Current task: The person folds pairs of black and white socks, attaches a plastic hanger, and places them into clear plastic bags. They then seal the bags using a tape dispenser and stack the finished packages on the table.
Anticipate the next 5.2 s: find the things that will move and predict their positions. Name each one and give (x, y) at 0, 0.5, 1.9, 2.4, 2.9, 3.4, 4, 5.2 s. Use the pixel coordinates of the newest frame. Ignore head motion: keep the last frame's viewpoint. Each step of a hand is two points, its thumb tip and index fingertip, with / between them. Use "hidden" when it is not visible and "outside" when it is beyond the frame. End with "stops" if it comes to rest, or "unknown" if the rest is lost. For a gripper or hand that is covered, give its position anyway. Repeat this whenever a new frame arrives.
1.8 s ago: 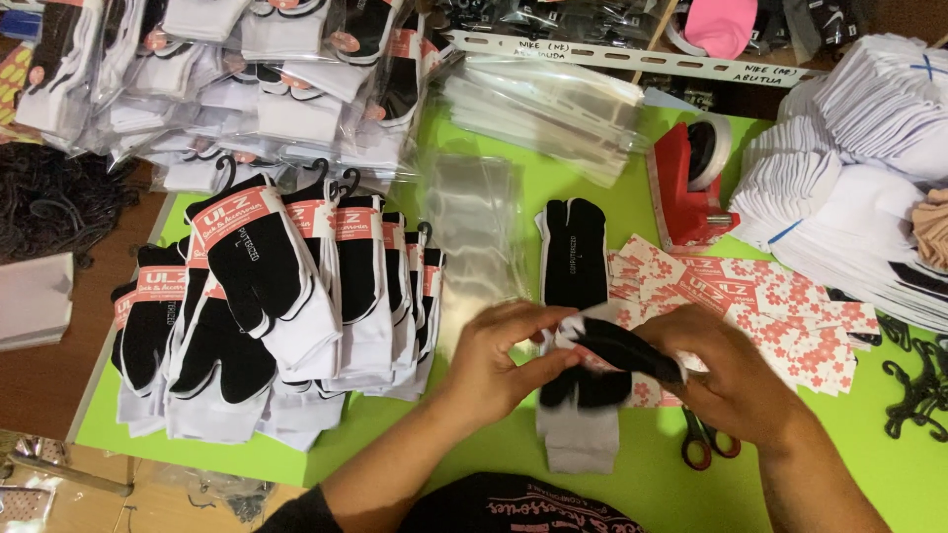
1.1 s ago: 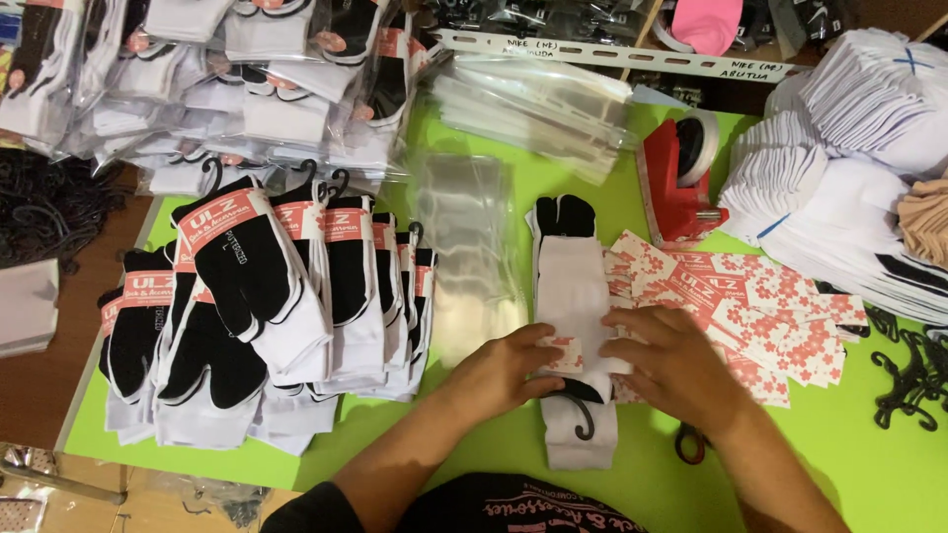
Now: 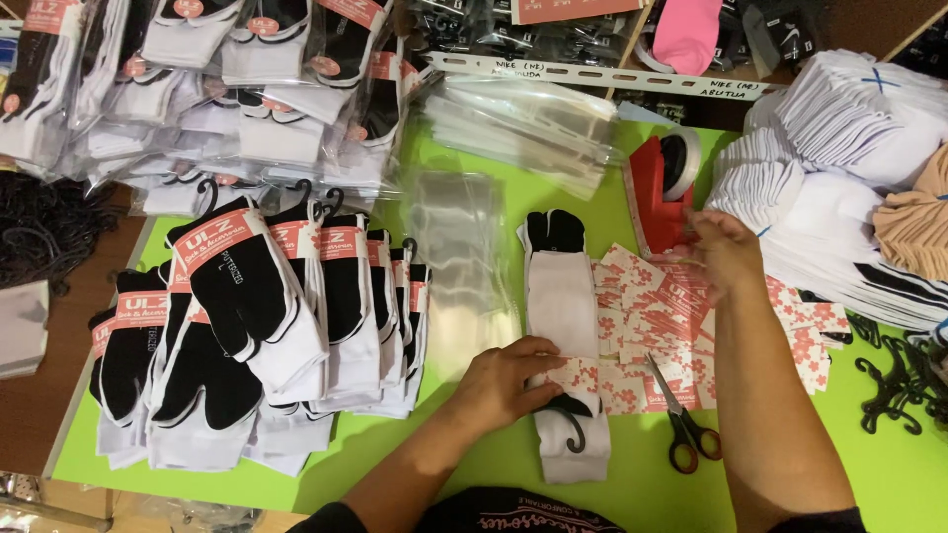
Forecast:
black and white sock pair: (564, 329) (563, 330) (282, 293) stops
black and white sock pair: (557, 232) (557, 232) (561, 333) (572, 382) stops
black plastic hanger: (573, 432) (574, 433) (249, 184) stops
black plastic hanger: hidden hidden hidden hidden hidden hidden (781, 373) (663, 394)
pink paper label band: (572, 376) (571, 375) (259, 232) stops
left hand: (556, 387)/(561, 364) (558, 388)/(559, 364) (276, 300)/(212, 270) (525, 322)/(541, 312) (505, 311)/(524, 281) (596, 400)/(585, 333) (626, 386)/(631, 337) (633, 373)/(640, 371)
right hand: (695, 218)/(695, 216) (672, 275)/(662, 268) (558, 213)/(553, 204) (597, 419)/(588, 420) (578, 455)/(559, 443) (879, 383)/(911, 380) (825, 384)/(815, 372) (685, 393)/(670, 383)

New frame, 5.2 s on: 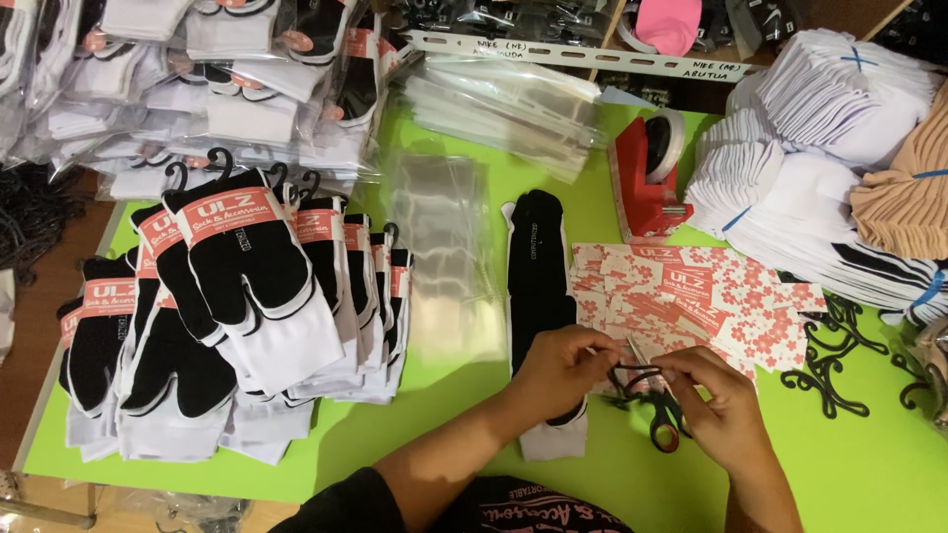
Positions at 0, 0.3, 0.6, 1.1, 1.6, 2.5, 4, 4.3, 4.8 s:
black and white sock pair: (545, 363) (545, 363) (545, 363) (546, 371) (551, 369) (557, 383) (547, 377) (547, 377) (555, 382)
black plastic hanger: (646, 373) (689, 352) (773, 340) (636, 305) (534, 420) (580, 324) (554, 285) (554, 285) (571, 300)
black plastic hanger: (630, 391) (631, 380) (642, 406) (608, 432) stops
left hand: (616, 353)/(623, 351) (612, 350)/(616, 353) (637, 380)/(642, 345) (540, 311)/(523, 275) (562, 323)/(541, 308) (576, 340)/(570, 320) (490, 338)/(502, 334) (514, 346)/(504, 342) (534, 351)/(525, 336)
right hand: (667, 373)/(652, 363) (723, 362)/(717, 346) (816, 346)/(814, 344) (636, 313)/(621, 312) (541, 416)/(527, 418) (609, 322)/(601, 322) (595, 329)/(581, 314) (578, 345)/(571, 324) (594, 350)/(580, 327)

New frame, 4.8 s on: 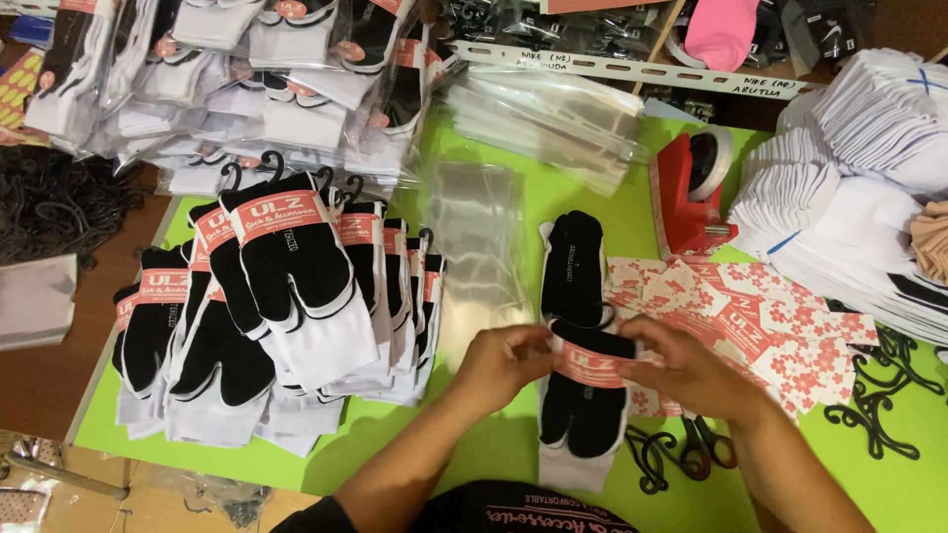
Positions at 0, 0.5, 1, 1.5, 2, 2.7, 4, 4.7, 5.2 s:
black and white sock pair: (584, 397) (577, 328) (578, 318) (577, 314) (573, 310) (572, 314) (595, 322) (281, 272) (281, 272)
black and white sock pair: (573, 262) (573, 262) (573, 262) (573, 262) (573, 262) (573, 262) (573, 262) (562, 304) (579, 414)
black plastic hanger: (604, 315) (578, 423) (581, 414) (585, 406) (570, 405) (572, 407) hidden (274, 147) (274, 147)
pink paper label band: (592, 364) (574, 362) (579, 355) (575, 349) (577, 350) (578, 355) (555, 322) (272, 201) (272, 201)
left hand: (563, 365)/(555, 348) (560, 373)/(571, 349) (565, 373)/(569, 351) (567, 360)/(571, 330) (566, 371)/(577, 347) (567, 373)/(571, 349) (549, 351)/(548, 299) (439, 330)/(424, 276) (590, 368)/(578, 368)
right hand: (625, 367)/(611, 343) (613, 400)/(590, 377) (605, 357)/(587, 338) (587, 372)/(590, 338) (581, 378)/(574, 310) (747, 234)/(741, 232) (627, 330)/(619, 276) (584, 248)/(581, 236) (606, 350)/(615, 335)

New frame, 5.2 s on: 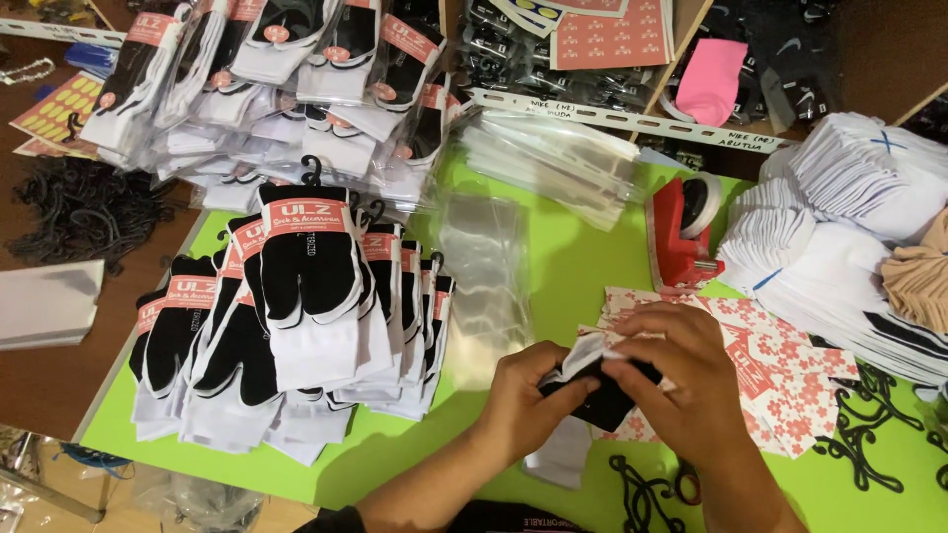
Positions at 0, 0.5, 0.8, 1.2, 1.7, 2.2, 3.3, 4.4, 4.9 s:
black and white sock pair: (585, 397) (592, 402) (564, 365) (610, 317) (587, 355) (577, 391) (570, 407) stops
black plastic hanger: (640, 493) (640, 493) (640, 493) (640, 493) (640, 493) (640, 493) (648, 483) (637, 435) (632, 449)
black plastic hanger: hidden hidden hidden hidden hidden hidden (651, 484) (684, 411) (639, 439)
left hand: (590, 381)/(578, 380) (593, 398)/(601, 386) (581, 399)/(575, 309) (562, 445)/(562, 425) (598, 508)/(618, 452) (546, 331)/(549, 334) (605, 409)/(611, 357) (608, 421)/(580, 436) (629, 427)/(593, 435)
right hand: (606, 361)/(614, 348) (623, 355)/(617, 331) (615, 344)/(595, 304) (673, 174)/(683, 161) (616, 246)/(615, 224) (625, 419)/(611, 398) (660, 510)/(666, 511) (700, 425)/(690, 410) (655, 442)/(640, 438)

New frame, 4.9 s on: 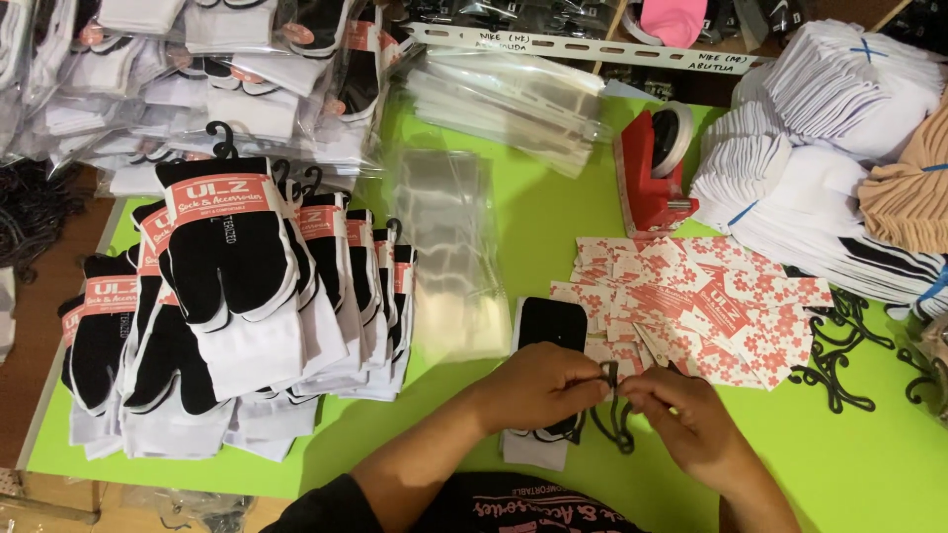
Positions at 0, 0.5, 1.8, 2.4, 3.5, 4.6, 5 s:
black and white sock pair: (545, 378) (545, 378) (552, 380) (548, 403) (548, 393) stops
black plastic hanger: (610, 415) (610, 405) (541, 436) (583, 338) (569, 298) stops
black plastic hanger: (618, 400) (631, 379) (795, 328) stops
pink paper label band: hidden hidden hidden hidden (684, 286) (683, 297) (558, 343)
left hand: (607, 390)/(571, 400) (616, 399)/(601, 400) (576, 341)/(564, 318) (588, 369)/(581, 345) (548, 351)/(546, 315) (507, 343)/(516, 329) (517, 339)/(514, 306)
right hand: (635, 396)/(620, 394) (628, 389)/(612, 383) (553, 427)/(539, 434) (600, 340)/(586, 338) (701, 284)/(693, 274) (689, 273)/(681, 260) (586, 354)/(580, 326)

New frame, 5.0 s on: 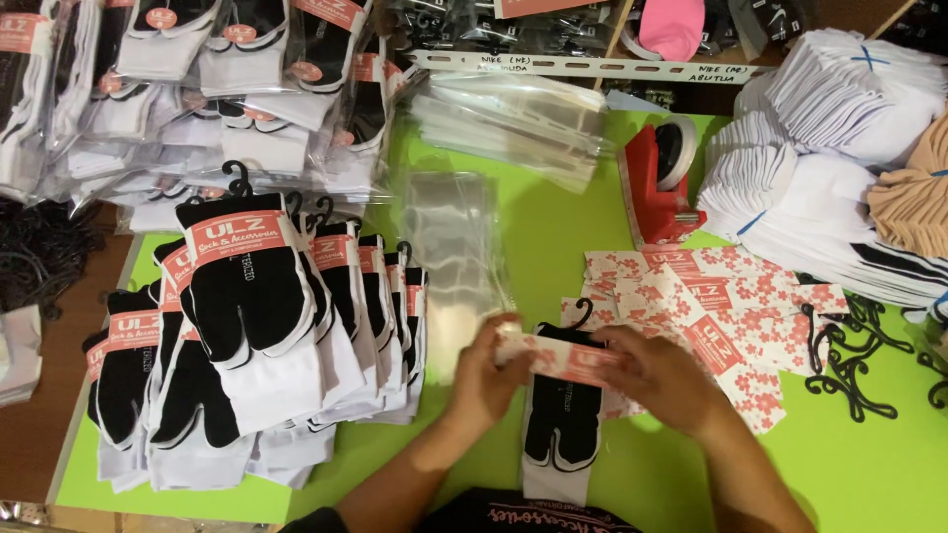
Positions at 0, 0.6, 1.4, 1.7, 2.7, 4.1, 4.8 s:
black and white sock pair: (563, 412) (563, 412) (559, 346) (559, 344) (550, 345) (556, 363) (392, 310)
black plastic hanger: (581, 314) (581, 314) (561, 444) (562, 444) (551, 445) hidden (381, 225)
pink paper label band: (570, 360) (570, 365) (555, 384) (555, 382) (561, 387) (566, 368) (390, 278)
left hand: (530, 357)/(526, 324) (545, 368)/(522, 368) (516, 387)/(547, 376) (541, 405)/(547, 378) (547, 396)/(554, 371) (503, 355)/(539, 344) (231, 313)/(173, 291)
right hand: (600, 370)/(592, 341) (596, 372)/(609, 324) (611, 408)/(587, 391) (603, 400)/(585, 386) (669, 206)/(675, 204) (600, 377)/(573, 354) (395, 321)/(417, 281)

